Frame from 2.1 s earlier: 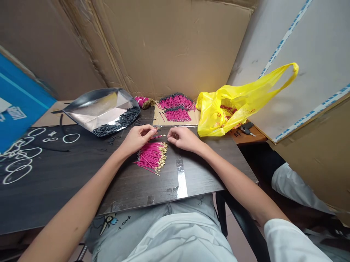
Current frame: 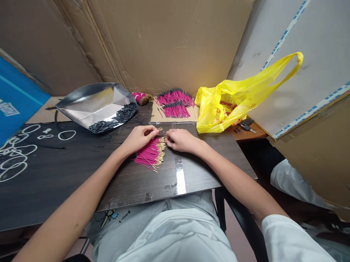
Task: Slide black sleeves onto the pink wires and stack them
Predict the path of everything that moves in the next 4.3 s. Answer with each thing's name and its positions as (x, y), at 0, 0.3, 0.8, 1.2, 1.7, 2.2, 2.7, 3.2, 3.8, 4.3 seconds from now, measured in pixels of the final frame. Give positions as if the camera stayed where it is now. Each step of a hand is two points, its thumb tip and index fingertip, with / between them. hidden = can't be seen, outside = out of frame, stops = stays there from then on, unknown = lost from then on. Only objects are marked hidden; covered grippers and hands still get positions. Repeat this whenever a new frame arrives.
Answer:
small bunch of pink wires: (155, 131) (155, 131) (156, 132) (156, 132) (156, 132) (157, 133) (156, 133) (118, 116) (98, 117) (105, 118)
left hand: (160, 132)/(159, 137) (161, 132)/(158, 138) (161, 133)/(158, 139) (160, 133)/(158, 139) (160, 133)/(157, 140) (161, 134)/(158, 140) (161, 135)/(160, 138) (126, 114)/(129, 118) (104, 112)/(110, 117) (113, 114)/(119, 120)
right hand: (168, 142)/(168, 143) (173, 143)/(173, 142) (168, 132)/(167, 133) (166, 132)/(165, 132) (167, 132)/(165, 132) (165, 133)/(163, 130) (161, 134)/(163, 129) (160, 126)/(157, 126) (142, 121)/(139, 119) (143, 125)/(139, 123)

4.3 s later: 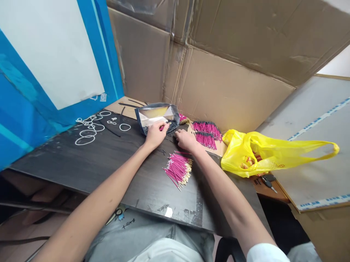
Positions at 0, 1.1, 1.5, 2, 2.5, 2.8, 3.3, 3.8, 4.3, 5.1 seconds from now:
small bunch of pink wires: (162, 127) (188, 149) stops
left hand: (169, 126)/(169, 131) (194, 152)/(187, 156) (193, 152)/(187, 155) (192, 152)/(187, 155) (193, 152)/(187, 155) (193, 154)/(189, 157) (193, 151)/(186, 154) (193, 154)/(187, 156) stops
right hand: (179, 140)/(176, 137) (196, 151)/(195, 151) (195, 150)/(194, 152) (194, 152)/(194, 153) (197, 150)/(196, 152) (194, 152)/(193, 154) (195, 151)/(193, 153) (193, 153)/(193, 155) (194, 154)/(197, 155) (200, 150)/(200, 143)

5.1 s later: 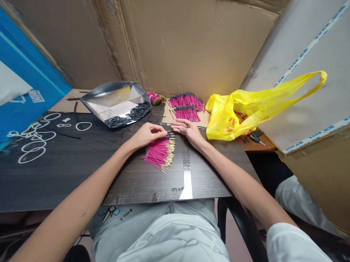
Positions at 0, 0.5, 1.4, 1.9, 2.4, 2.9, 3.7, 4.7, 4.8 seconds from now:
small bunch of pink wires: (163, 132) (163, 133) (164, 133) (165, 132) (165, 131) (165, 128) (167, 131) (167, 125) (168, 125)
right hand: (177, 128)/(176, 120) (173, 134)/(171, 120) (171, 131)/(169, 125) (170, 130)/(170, 131) (170, 128)/(171, 130) (171, 130)/(171, 128) (170, 128)/(170, 131) (166, 128)/(166, 128) (166, 127)/(167, 129)

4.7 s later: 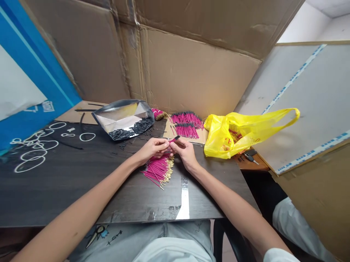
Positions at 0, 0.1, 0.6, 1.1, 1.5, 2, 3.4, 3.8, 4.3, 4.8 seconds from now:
small bunch of pink wires: (171, 141) (172, 141) (171, 141) (172, 139) (197, 132) (196, 133) hidden hidden hidden hidden
left hand: (172, 144)/(166, 151) (172, 145)/(166, 151) (172, 143)/(166, 153) (171, 143)/(174, 140) (161, 138)/(165, 137) (158, 139)/(163, 140) (164, 150)/(163, 152) (166, 151)/(164, 153) (167, 150)/(164, 153) (170, 153)/(166, 156)
right hand: (170, 144)/(170, 144) (170, 143)/(170, 145) (169, 142)/(169, 144) (174, 136)/(173, 140) (200, 130)/(200, 130) (199, 134)/(198, 132) (168, 150)/(167, 151) (169, 152)/(167, 149) (174, 148)/(173, 149) (179, 150)/(178, 152)

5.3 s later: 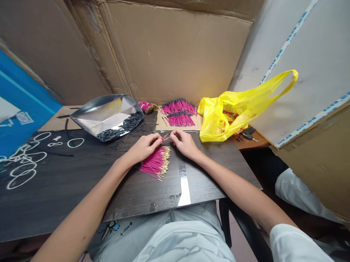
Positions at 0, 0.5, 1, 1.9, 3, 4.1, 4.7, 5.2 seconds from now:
small bunch of pink wires: (162, 140) (164, 142) (163, 141) (163, 141) (163, 142) (159, 144) (110, 129) (114, 127)
left hand: (164, 140)/(161, 146) (166, 144)/(168, 144) (166, 142)/(165, 145) (167, 142)/(162, 148) (165, 143)/(162, 149) (164, 145)/(161, 148) (117, 125)/(118, 129) (123, 125)/(121, 130)
right hand: (171, 136)/(171, 138) (170, 136)/(171, 139) (168, 137)/(169, 139) (168, 136)/(169, 138) (169, 139)/(167, 141) (165, 143)/(168, 144) (142, 135)/(144, 131) (138, 135)/(139, 133)

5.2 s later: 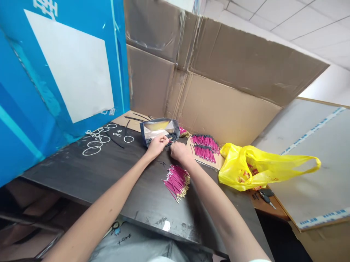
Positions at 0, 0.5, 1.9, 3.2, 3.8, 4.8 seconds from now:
small bunch of pink wires: (165, 139) (185, 156) (190, 163) stops
left hand: (171, 140)/(167, 143) (189, 158)/(185, 160) (193, 166)/(188, 167) stops
right hand: (173, 151)/(173, 149) (194, 166)/(195, 169) (196, 163)/(195, 166) stops

